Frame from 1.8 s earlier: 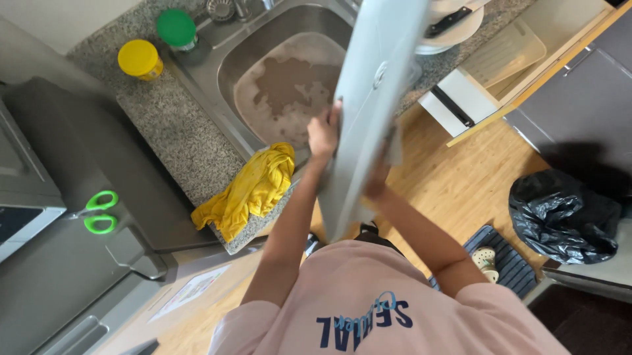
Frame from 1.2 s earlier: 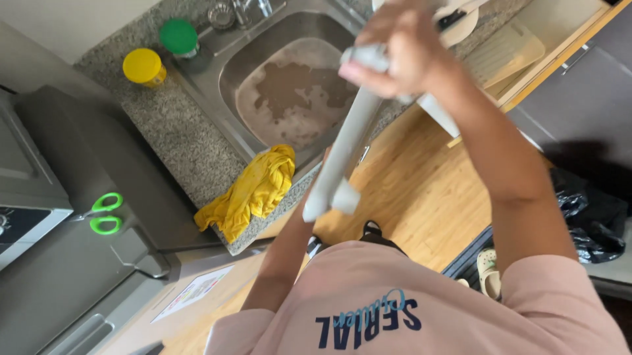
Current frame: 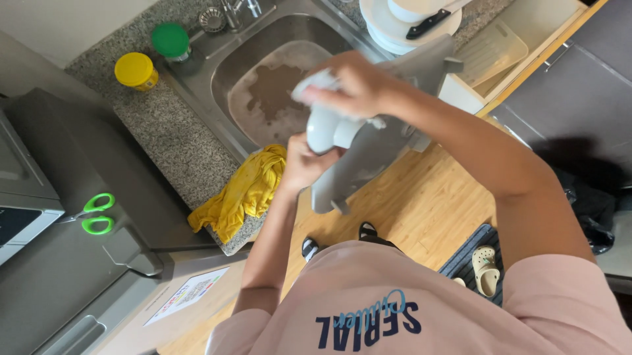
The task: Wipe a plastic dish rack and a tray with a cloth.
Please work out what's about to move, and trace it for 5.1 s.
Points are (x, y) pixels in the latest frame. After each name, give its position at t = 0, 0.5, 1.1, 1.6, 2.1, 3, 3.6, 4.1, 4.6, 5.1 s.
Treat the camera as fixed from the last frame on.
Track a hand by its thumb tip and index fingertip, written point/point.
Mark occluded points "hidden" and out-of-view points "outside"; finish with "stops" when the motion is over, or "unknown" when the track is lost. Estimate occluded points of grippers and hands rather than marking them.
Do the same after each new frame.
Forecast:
gray plastic drip tray: (375, 133) (358, 135) (362, 128) (376, 121) (364, 127) (365, 108) (359, 127) (346, 129) (335, 137) (321, 164)
light gray cloth: (324, 87) (419, 85) (400, 67) (431, 64) (393, 65) (435, 47) (384, 78) (394, 91) (389, 82) (346, 106)
left hand: (338, 151)/(338, 140) (315, 170)/(321, 146) (354, 143)/(362, 122) (355, 148)/(358, 132) (343, 117)/(316, 108) (342, 146)/(308, 121) (361, 135)/(362, 127) (350, 139)/(338, 141) (305, 162)/(301, 153) (315, 168)/(302, 147)
right hand: (312, 95)/(310, 85) (391, 50)/(405, 70) (355, 38)/(368, 35) (418, 19)/(416, 40) (344, 51)/(364, 65) (418, 3)/(413, 13) (349, 59)/(348, 57) (405, 67)/(400, 51) (373, 53)/(380, 62) (299, 107)/(325, 115)

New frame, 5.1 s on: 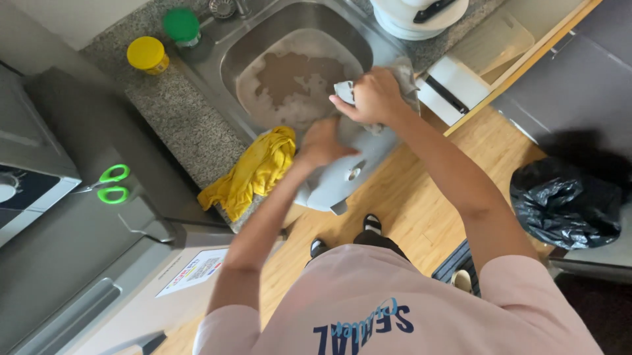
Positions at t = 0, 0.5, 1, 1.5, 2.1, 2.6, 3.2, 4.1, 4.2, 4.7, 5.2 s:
gray plastic drip tray: (355, 148) (356, 116) (386, 123) (391, 86) (395, 85) (377, 77) (373, 68) (457, 123) (461, 122) (449, 118) (449, 129)
light gray cloth: (385, 91) (411, 67) (421, 63) (404, 117) (440, 67) (406, 123) (461, 49) (530, 155) (516, 167) (537, 153) (590, 134)
left hand: (351, 152)/(336, 132) (340, 140)/(319, 144) (366, 144)/(367, 121) (359, 113)/(352, 100) (363, 124)/(361, 112) (333, 109)/(325, 104) (336, 108)/(330, 98) (362, 105)/(372, 102) (353, 112)/(368, 112) (378, 136)/(368, 131) (382, 136)/(372, 130)
right hand: (338, 91)/(362, 99) (402, 36)/(399, 32) (412, 15)/(420, 33) (383, 117)/(393, 84) (465, 17)/(457, 36) (356, 150)/(350, 117) (466, 43)/(496, 22) (512, 171)/(519, 150) (501, 173)/(506, 157) (498, 168)/(498, 166) (590, 127)/(592, 126)

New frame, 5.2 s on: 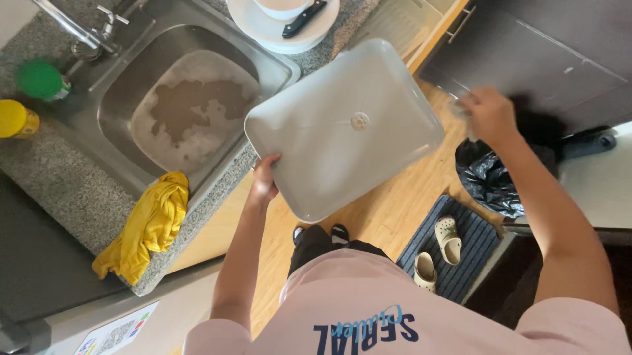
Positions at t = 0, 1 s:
gray plastic drip tray: (344, 128) (238, 206)
light gray cloth: (462, 108) (127, 187)
left hand: (276, 153)/(271, 147) (178, 242)/(188, 236)
right hand: (460, 102)/(461, 101) (101, 178)/(104, 171)

